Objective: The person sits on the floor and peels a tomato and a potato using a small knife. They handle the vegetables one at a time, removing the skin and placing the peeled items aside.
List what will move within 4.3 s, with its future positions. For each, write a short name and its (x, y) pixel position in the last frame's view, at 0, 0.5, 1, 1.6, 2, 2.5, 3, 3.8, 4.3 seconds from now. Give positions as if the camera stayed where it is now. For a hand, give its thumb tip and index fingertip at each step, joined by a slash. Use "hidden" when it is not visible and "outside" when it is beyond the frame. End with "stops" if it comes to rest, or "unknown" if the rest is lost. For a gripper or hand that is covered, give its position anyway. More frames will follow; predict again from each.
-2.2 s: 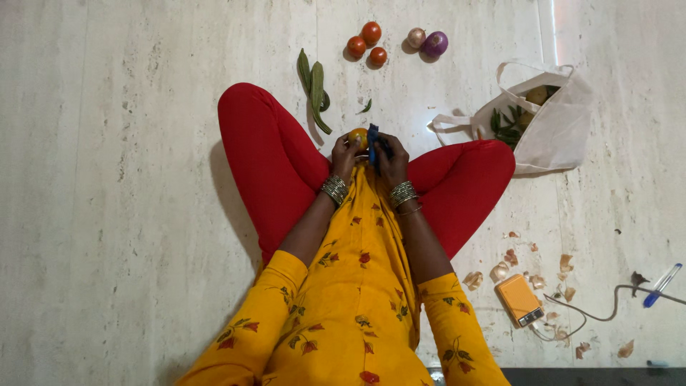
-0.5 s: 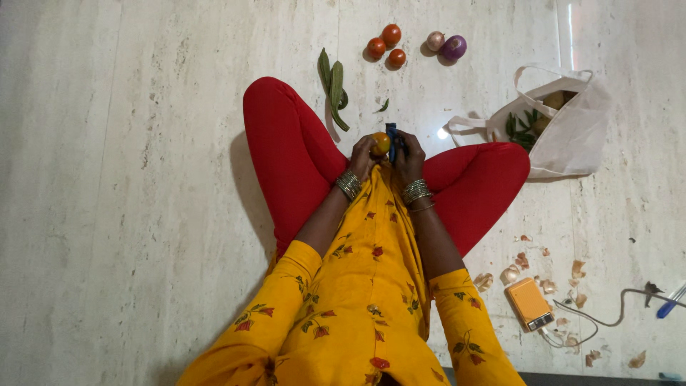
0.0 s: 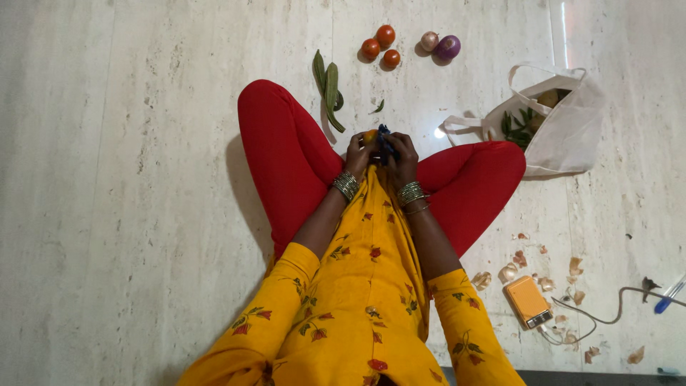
orange-yellow tomato: (370, 137) (382, 146) (383, 138) (371, 137) (377, 146) (369, 145) (361, 139) (375, 142) (366, 133)
left hand: (375, 143)/(369, 134) (384, 153)/(381, 137) (379, 141)/(381, 131) (373, 142)/(367, 128) (377, 139)/(380, 135) (375, 139)/(373, 136) (359, 132)/(357, 136) (367, 132)/(376, 136) (355, 129)/(364, 129)
right hand: (391, 152)/(386, 135) (401, 143)/(399, 132) (401, 139)/(399, 132) (394, 148)/(388, 134) (397, 148)/(393, 133) (391, 149)/(385, 135) (382, 156)/(376, 140) (397, 142)/(394, 128) (387, 148)/(385, 134)

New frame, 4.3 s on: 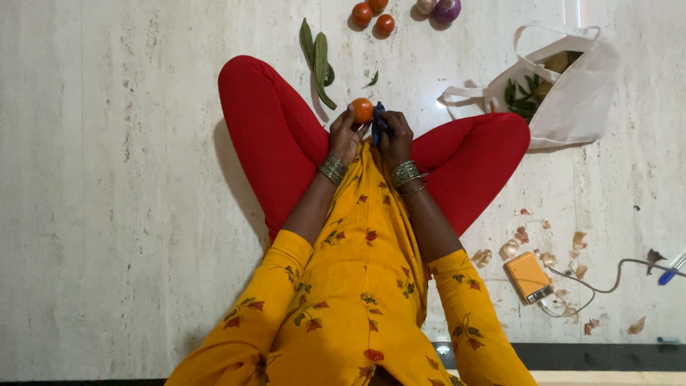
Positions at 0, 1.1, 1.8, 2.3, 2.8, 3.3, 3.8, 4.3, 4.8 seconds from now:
orange-yellow tomato: (361, 110) (364, 120) (358, 130) (350, 124) (363, 129) (353, 123) (357, 128) (352, 124) (353, 124)
left hand: (349, 107)/(360, 105) (359, 113)/(367, 111) (359, 117)/(352, 112) (339, 107)/(347, 111) (360, 110)/(367, 120) (340, 108)/(356, 110) (353, 110)/(360, 119) (341, 111)/(351, 115) (344, 113)/(351, 115)
right hand: (384, 126)/(381, 111) (382, 127)/(380, 110) (376, 134)/(371, 116) (373, 136)/(368, 119) (380, 132)/(376, 113) (376, 135)/(371, 117) (371, 137)/(368, 118) (373, 133)/(370, 116) (368, 135)/(365, 119)

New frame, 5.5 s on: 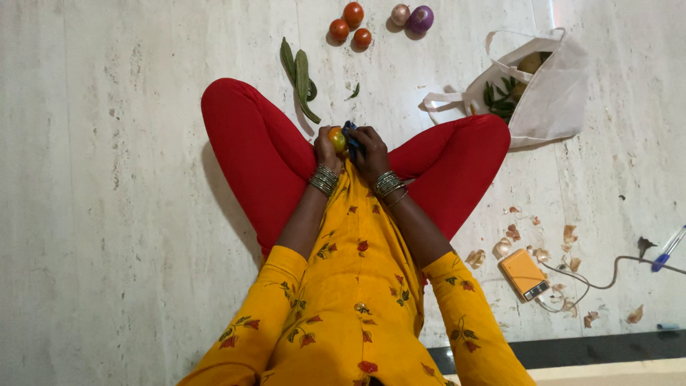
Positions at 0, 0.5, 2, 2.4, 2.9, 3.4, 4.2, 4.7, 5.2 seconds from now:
left hand: (327, 125)/(339, 129) (323, 121)/(333, 126) (312, 125)/(325, 128) (335, 124)/(339, 118) (342, 124)/(348, 123) (328, 123)/(337, 120) (341, 125)/(344, 122) (334, 124)/(336, 118) (343, 122)/(333, 123)

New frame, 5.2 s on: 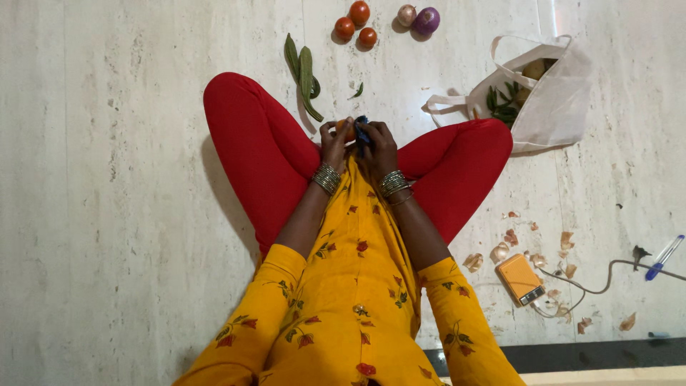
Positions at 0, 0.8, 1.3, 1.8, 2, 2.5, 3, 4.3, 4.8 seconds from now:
orange-yellow tomato: (344, 130) (343, 127) (340, 107) (344, 83) (345, 75) (346, 70) (357, 55) stops
small blue cloth: (362, 131) (349, 134) (362, 133) (360, 130) (360, 131) (390, 137) (371, 139) (353, 145) (358, 154)
left hand: (348, 120)/(338, 122) (335, 117)/(351, 126) (355, 102)/(344, 106) (355, 89)/(334, 76) (354, 82)/(338, 65) (357, 76)/(337, 60) (467, 113)/(472, 107) (530, 130)/(536, 117) (473, 111)/(460, 107)
right hand: (366, 144)/(362, 125) (351, 148)/(344, 133) (362, 147)/(357, 131) (363, 143)/(355, 128) (364, 145)/(357, 130) (396, 140)/(395, 131) (374, 150)/(375, 150) (358, 156)/(357, 145) (362, 156)/(362, 149)

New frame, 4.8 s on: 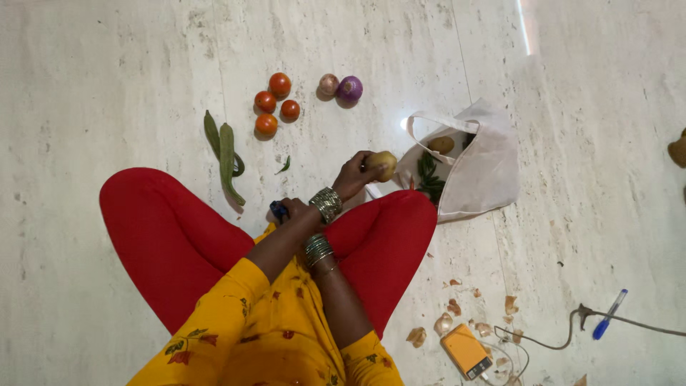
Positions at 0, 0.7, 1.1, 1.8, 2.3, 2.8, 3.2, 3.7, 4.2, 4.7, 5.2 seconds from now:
small blue cloth: (279, 210) (292, 195) (281, 197) (282, 196) (252, 208) (268, 197) (264, 199) (261, 200) (272, 195) (265, 198) (270, 194)
pale yellow potato: (381, 164) (254, 191) (267, 186) (265, 185) (265, 183) (270, 190) (264, 181) (273, 189) (274, 186) (268, 182) (276, 186)
left hand: (384, 166)/(378, 157) (239, 187)/(263, 181) (254, 184)/(270, 176) (248, 182)/(262, 172) (255, 183)/(265, 176) (255, 186)/(267, 175) (250, 182)/(262, 174) (263, 186)/(270, 176) (256, 184)/(269, 174) (258, 184)/(263, 174) (269, 186)/(274, 176)
right hand: (282, 212)/(283, 203) (300, 191)/(300, 185) (289, 197)/(290, 189) (282, 200)/(287, 189) (262, 222)/(253, 207) (281, 210)/(266, 192) (273, 212)/(264, 195) (273, 215)/(260, 197) (281, 205)/(271, 190) (271, 213)/(262, 195) (278, 208)/(268, 192)

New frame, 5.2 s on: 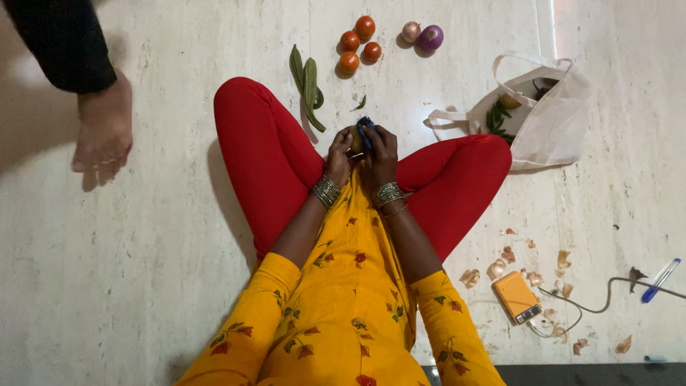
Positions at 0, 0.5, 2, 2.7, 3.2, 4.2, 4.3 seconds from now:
small blue cloth: (366, 132) (371, 131) (366, 136) (359, 135) (360, 136) (354, 138) (349, 140)
pale yellow potato: (355, 138) (353, 133) (350, 138) (345, 133) (348, 146) (341, 141) (339, 140)
left hand: (349, 136)/(353, 129) (340, 132)/(346, 126) (338, 128)/(348, 130) (347, 131)/(343, 120) (339, 130)/(350, 124) (328, 131)/(337, 127) (327, 130)/(335, 124)
right hand: (369, 148)/(367, 128) (376, 145)/(372, 127) (371, 144)/(368, 128) (363, 153)/(359, 131) (364, 151)/(360, 130) (360, 153)/(353, 133) (353, 156)/(349, 137)

